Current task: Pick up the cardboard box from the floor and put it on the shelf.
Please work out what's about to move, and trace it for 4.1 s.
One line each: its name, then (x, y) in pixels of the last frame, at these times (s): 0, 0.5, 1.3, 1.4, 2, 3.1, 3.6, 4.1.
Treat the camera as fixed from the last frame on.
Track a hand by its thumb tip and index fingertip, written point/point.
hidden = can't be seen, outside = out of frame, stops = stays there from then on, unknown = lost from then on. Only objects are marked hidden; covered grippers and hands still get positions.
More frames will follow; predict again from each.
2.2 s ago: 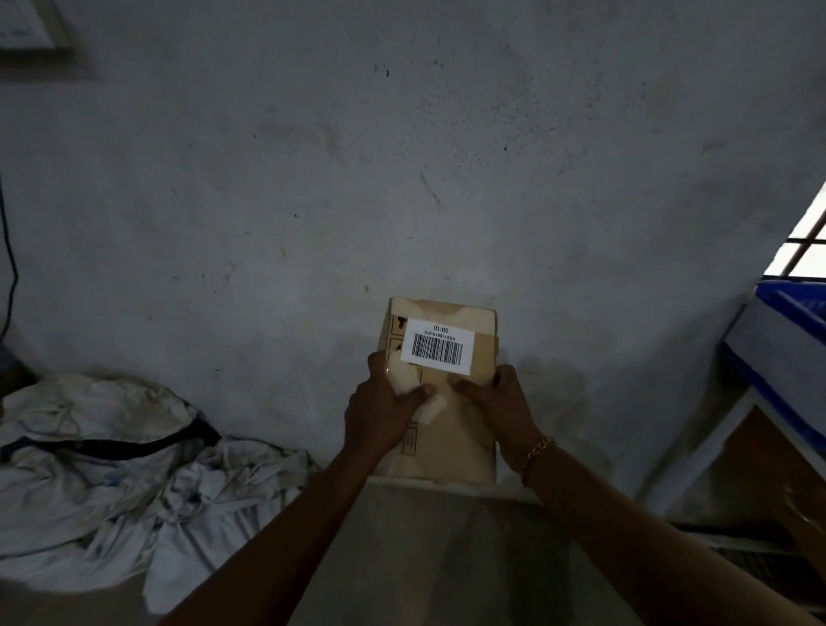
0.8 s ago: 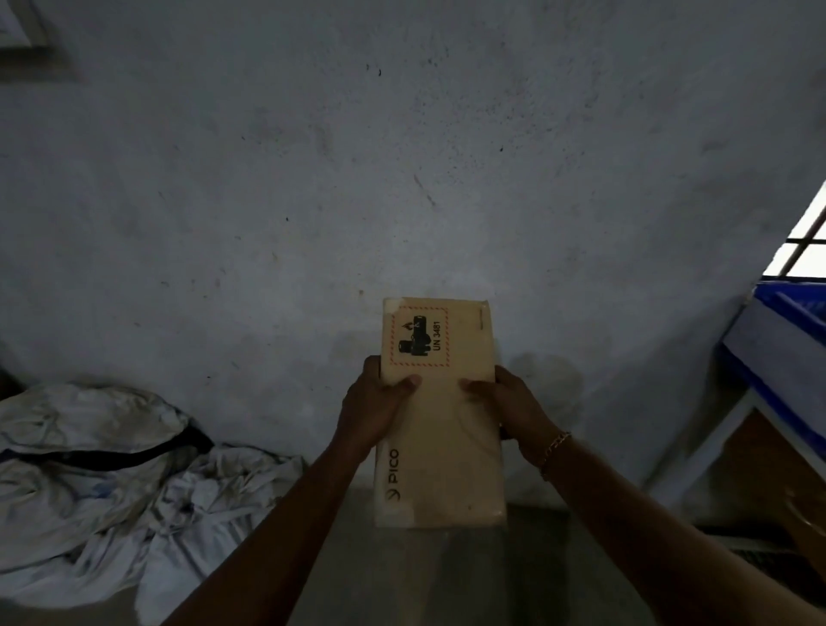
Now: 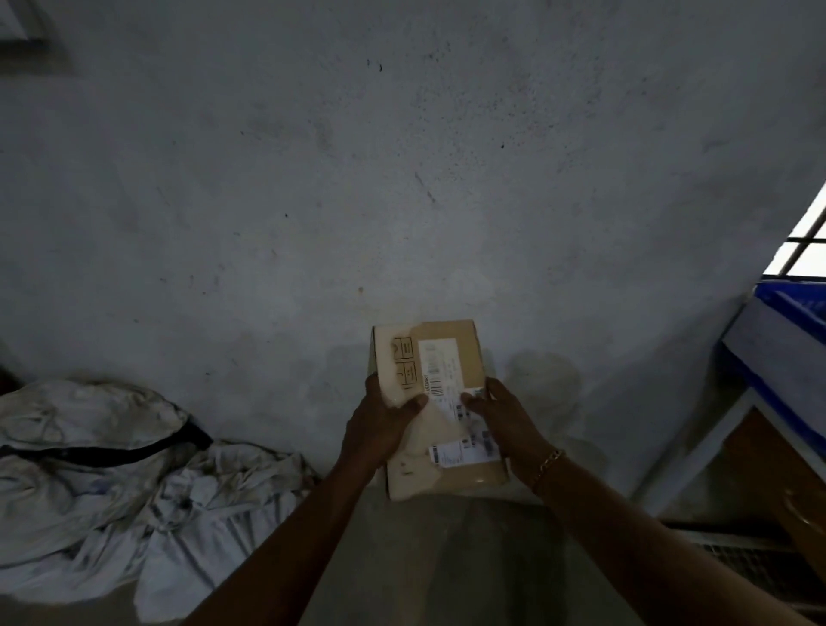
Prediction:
taped cardboard box with labels: (436, 408) (423, 379) (428, 374) (430, 376) (432, 378) (425, 343) (420, 350) (426, 375)
left hand: (419, 381)/(388, 376) (340, 393)/(358, 388) (402, 413)/(363, 391) (390, 396)/(355, 388) (395, 346)/(356, 337) (376, 361)/(358, 337) (377, 380)/(347, 360) (350, 317)/(339, 322)
right hand: (467, 388)/(461, 385) (473, 369)/(473, 389) (470, 390)/(496, 358) (470, 379)/(493, 361) (464, 340)/(486, 334) (485, 348)/(483, 319) (473, 354)/(487, 331) (472, 306)/(479, 311)

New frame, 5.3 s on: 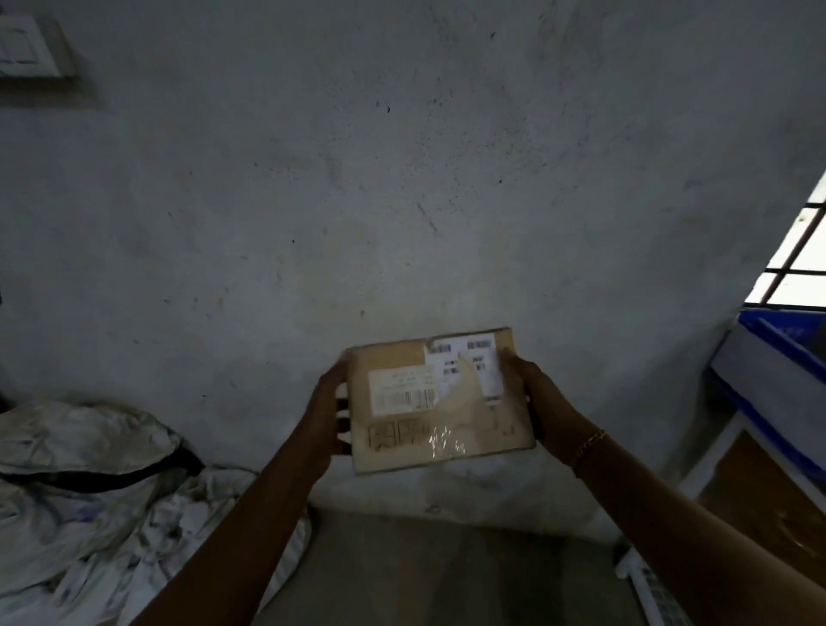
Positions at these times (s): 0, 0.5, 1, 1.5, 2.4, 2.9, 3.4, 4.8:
taped cardboard box with labels: (438, 400) (465, 417) (548, 442) (708, 541) outside outside outside outside
left hand: (355, 357)/(365, 380) (398, 399)/(410, 411) (486, 396)/(496, 393) (632, 464)/(645, 462) outside outside outside outside
right hand: (499, 352)/(486, 371) (545, 384)/(517, 393) (648, 442)/(618, 440) outside outside outside unknown

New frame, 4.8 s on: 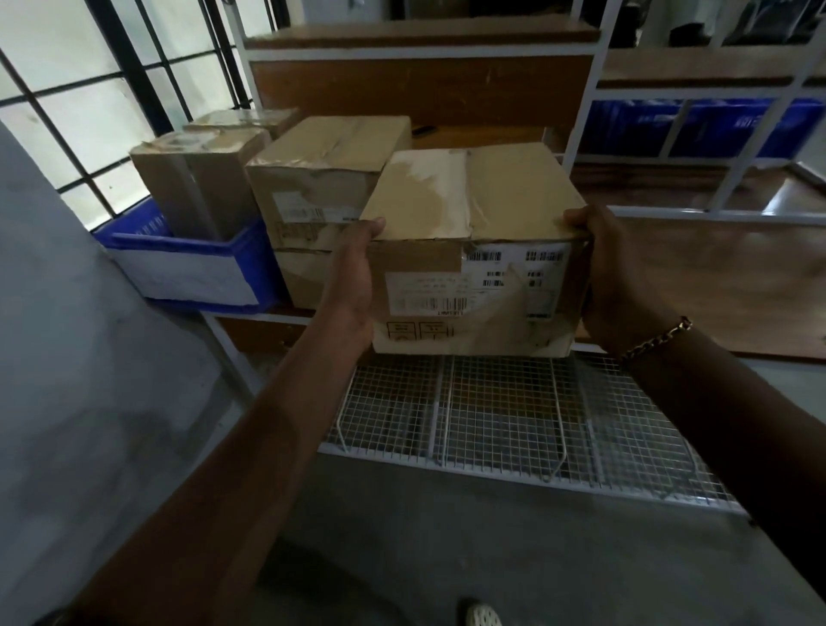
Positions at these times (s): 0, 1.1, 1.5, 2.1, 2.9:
taped cardboard box with labels: (475, 249) (471, 189) stops
left hand: (382, 221)/(401, 227) (413, 169)/(415, 177) (412, 164)/(394, 173) (402, 215)/(405, 219) (410, 295)/(389, 280)
right hand: (569, 214)/(553, 226) (532, 163)/(523, 172) (541, 152)/(516, 167) (540, 197)/(500, 217) (533, 235)/(503, 249)

